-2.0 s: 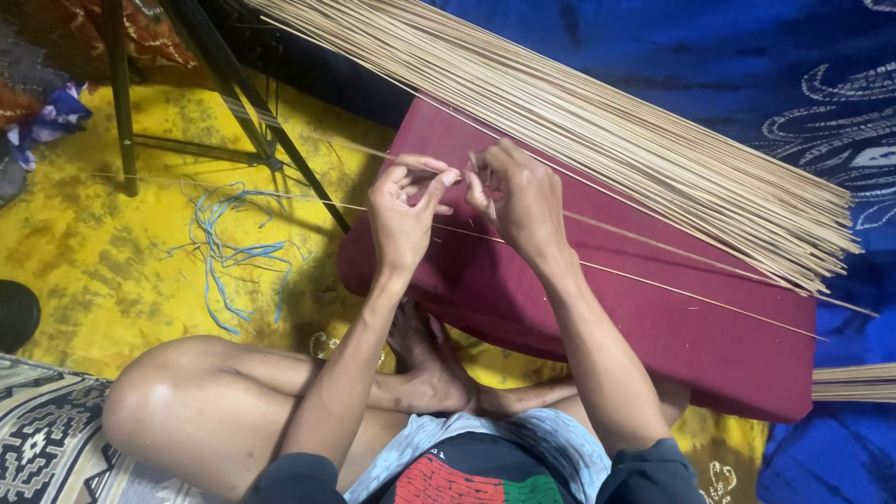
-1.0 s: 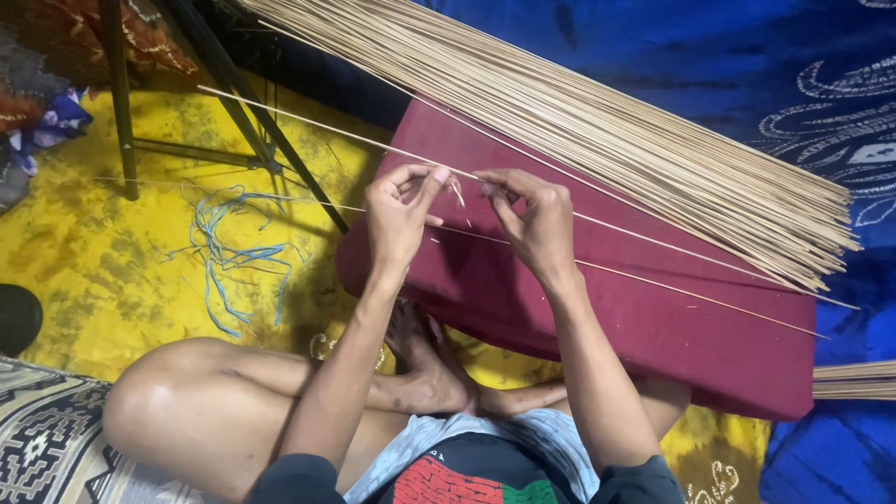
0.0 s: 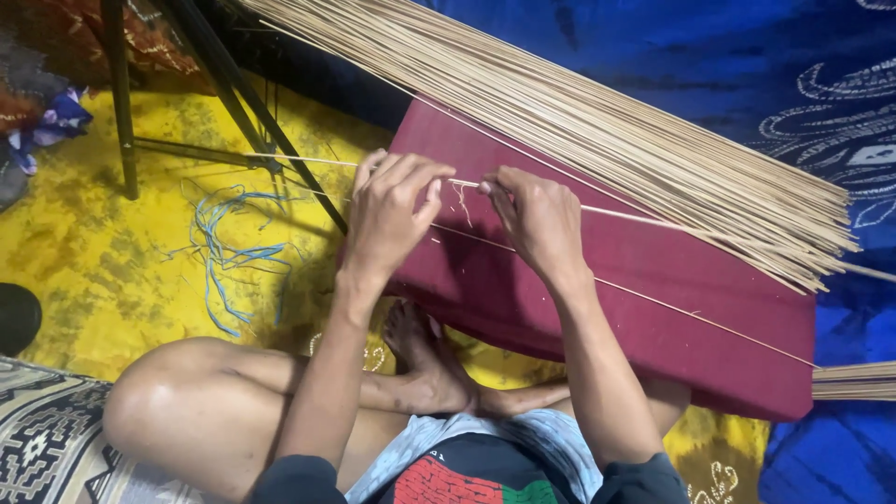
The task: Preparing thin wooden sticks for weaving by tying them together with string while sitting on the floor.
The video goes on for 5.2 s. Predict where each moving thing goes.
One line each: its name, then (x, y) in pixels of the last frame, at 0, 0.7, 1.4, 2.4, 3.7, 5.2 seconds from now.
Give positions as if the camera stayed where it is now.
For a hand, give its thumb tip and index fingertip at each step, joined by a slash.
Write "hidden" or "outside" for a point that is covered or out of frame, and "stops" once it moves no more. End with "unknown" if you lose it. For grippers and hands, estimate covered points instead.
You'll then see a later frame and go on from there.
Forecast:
long thin wooden stick: (567, 204) (594, 202) (597, 216) (591, 223) (572, 225) (505, 205)
left hand: (432, 186)/(447, 176) (467, 208)/(473, 203) (470, 214)/(475, 211) (465, 218)/(473, 214) (455, 210)/(464, 201) (414, 194)/(419, 189)
right hand: (491, 193)/(486, 188) (492, 205)/(488, 207) (488, 216)/(490, 217) (484, 215)/(483, 219) (497, 228)/(503, 228) (507, 206)/(487, 209)

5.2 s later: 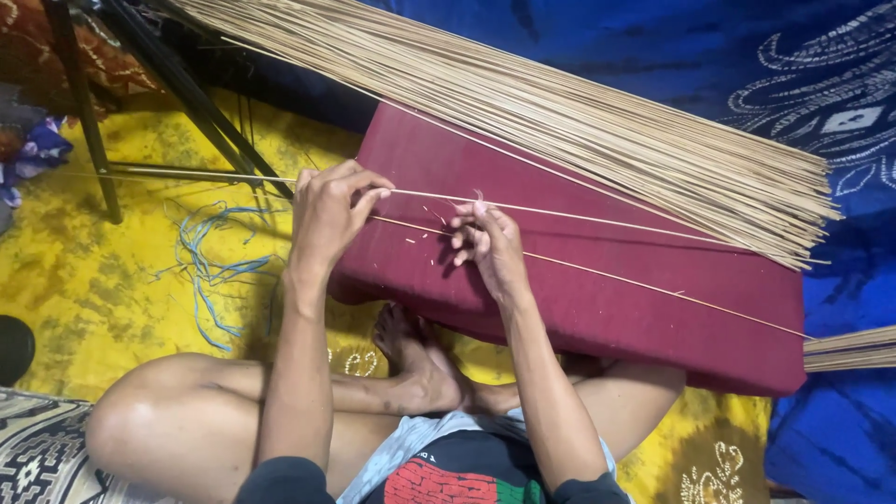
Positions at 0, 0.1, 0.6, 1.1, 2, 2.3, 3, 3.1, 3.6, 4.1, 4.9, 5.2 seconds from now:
long thin wooden stick: (476, 202) (474, 208) (472, 207) (387, 172) (423, 196) (435, 209) (390, 182) (406, 192) (472, 179) (534, 191) (446, 165) (461, 174)
left hand: (384, 198)/(388, 193) (392, 205)/(398, 198) (419, 208)/(425, 207) (327, 175)/(331, 174) (416, 203)/(422, 196) (431, 217)/(439, 206) (386, 186)/(393, 183) (408, 198)/(414, 192) (369, 187)/(370, 182) (419, 199)/(422, 194) (317, 169)/(320, 162) (346, 174)/(350, 168)
right hand: (479, 202)/(460, 207) (469, 200)/(452, 201) (454, 215)/(452, 218) (495, 208)/(489, 208) (486, 204)/(469, 202) (461, 207)/(459, 215) (512, 206)/(511, 187) (505, 199)/(498, 184) (503, 211)/(525, 160) (479, 209)/(483, 176) (503, 164)/(496, 168) (533, 174)/(529, 182)

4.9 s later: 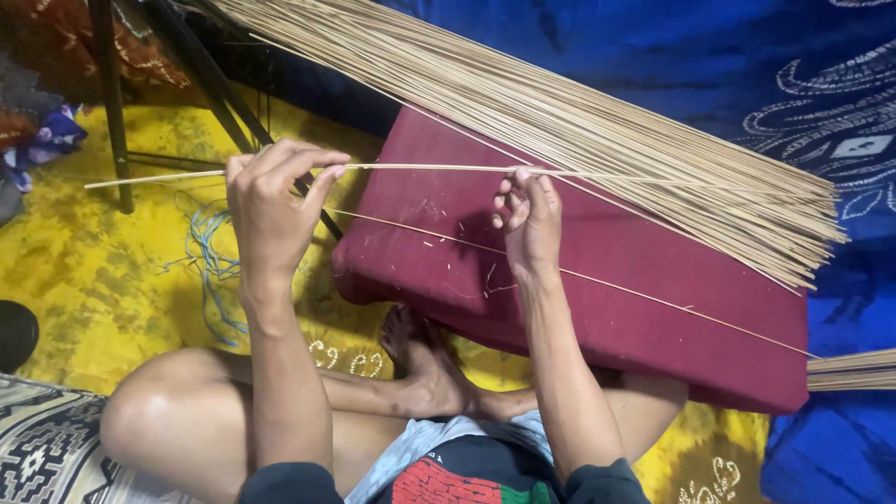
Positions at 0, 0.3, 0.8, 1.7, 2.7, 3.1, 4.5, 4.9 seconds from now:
long thin wooden stick: (469, 168) (484, 178) (476, 179) (554, 211) (566, 217) (552, 206) (554, 221) (560, 221)
left hand: (344, 166)/(347, 159) (373, 172)/(376, 167) (364, 165)/(368, 161) (460, 208)/(466, 204) (457, 210)/(464, 211) (439, 202)/(448, 201) (459, 215)/(462, 217) (466, 220)/(469, 221)
right hand: (523, 170)/(516, 174) (553, 181)/(548, 189) (565, 200)/(556, 203) (500, 212)/(500, 212) (493, 215)/(491, 217) (494, 213)/(492, 209) (492, 220)/(491, 221) (498, 222)/(498, 221)

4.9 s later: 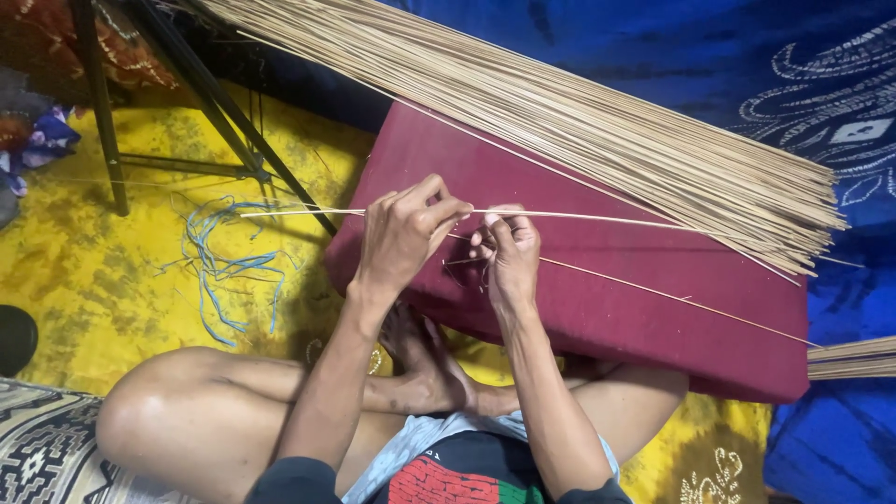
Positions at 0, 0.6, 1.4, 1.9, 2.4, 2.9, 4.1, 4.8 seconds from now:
long thin wooden stick: (553, 214) (548, 214) (550, 215) (521, 205) (546, 215) stops
left hand: (457, 215)/(460, 216) (453, 212)/(456, 215) (452, 216)/(455, 217) (423, 206)/(428, 205) (453, 216)/(457, 211) (459, 214)/(465, 216) stops

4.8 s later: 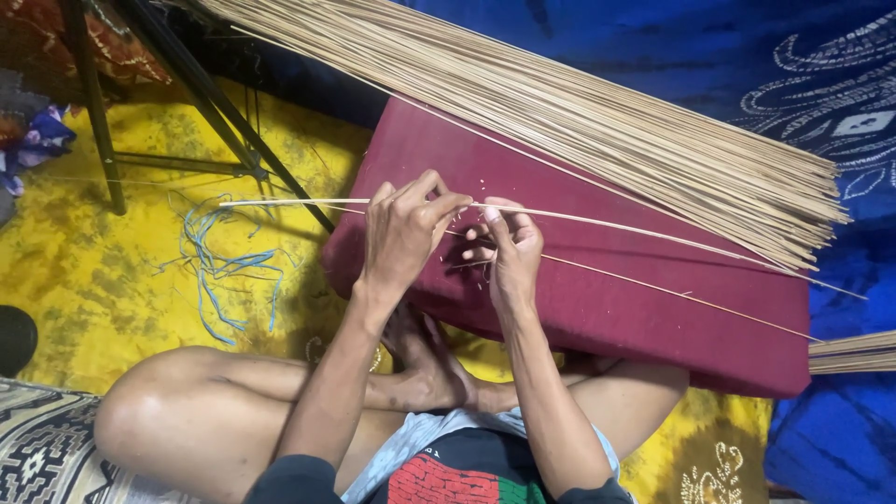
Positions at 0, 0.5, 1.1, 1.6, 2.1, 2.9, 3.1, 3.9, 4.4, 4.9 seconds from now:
long thin wooden stick: (546, 213) (542, 219) (532, 213) (535, 214) (535, 215) (538, 215) (537, 216) (527, 210) (526, 212) (499, 197)
left hand: (455, 209)/(465, 208) (456, 213)/(459, 218) (454, 210)/(456, 214) (458, 212)/(462, 217) (458, 215)/(461, 219) (464, 221)/(474, 216) (467, 220)/(475, 220) (464, 212)/(472, 213) (460, 213)/(468, 212) (490, 216)/(493, 188)
right hand: (489, 211)/(488, 205) (473, 219)/(474, 215) (485, 219)/(485, 213) (487, 216)/(486, 210) (490, 222)/(491, 215) (484, 216)/(483, 215) (485, 218)/(487, 217) (488, 213)/(486, 214) (493, 217)/(492, 207) (519, 196)/(511, 205)

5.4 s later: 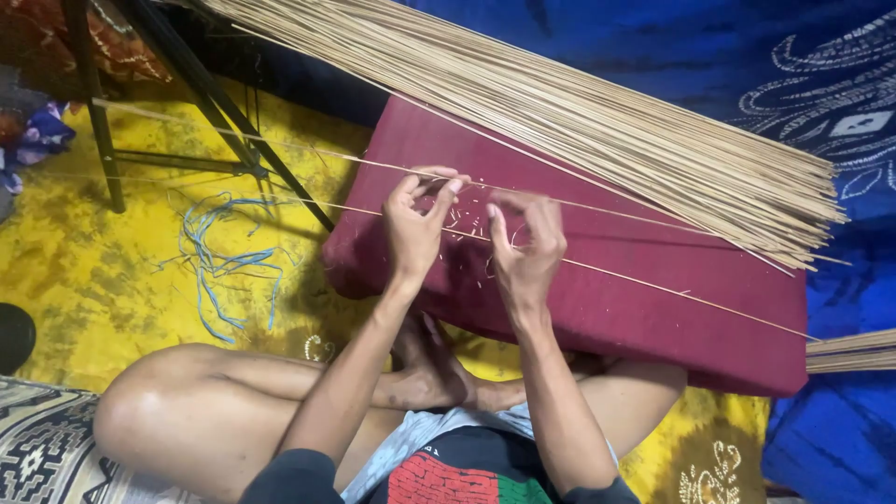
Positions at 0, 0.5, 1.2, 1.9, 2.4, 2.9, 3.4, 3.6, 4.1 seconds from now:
long thin wooden stick: (473, 183) (517, 209) (544, 228) (544, 224) (527, 214) (510, 212) (504, 209) (499, 212) (497, 210)
left hand: (459, 184)/(460, 174) (442, 203)/(447, 196) (448, 202)/(447, 201) (436, 204)/(439, 198) (437, 203)/(439, 199) (435, 202)/(439, 200) (438, 205)/(440, 202) (442, 206)/(435, 205) (445, 208)/(449, 204)
right hand: (486, 208)/(490, 194) (474, 209)/(468, 200) (469, 210)/(469, 206) (471, 209)/(470, 203) (473, 208)/(471, 204) (480, 207)/(479, 207) (486, 208)/(483, 208) (482, 210)/(479, 210) (479, 209)/(477, 202)

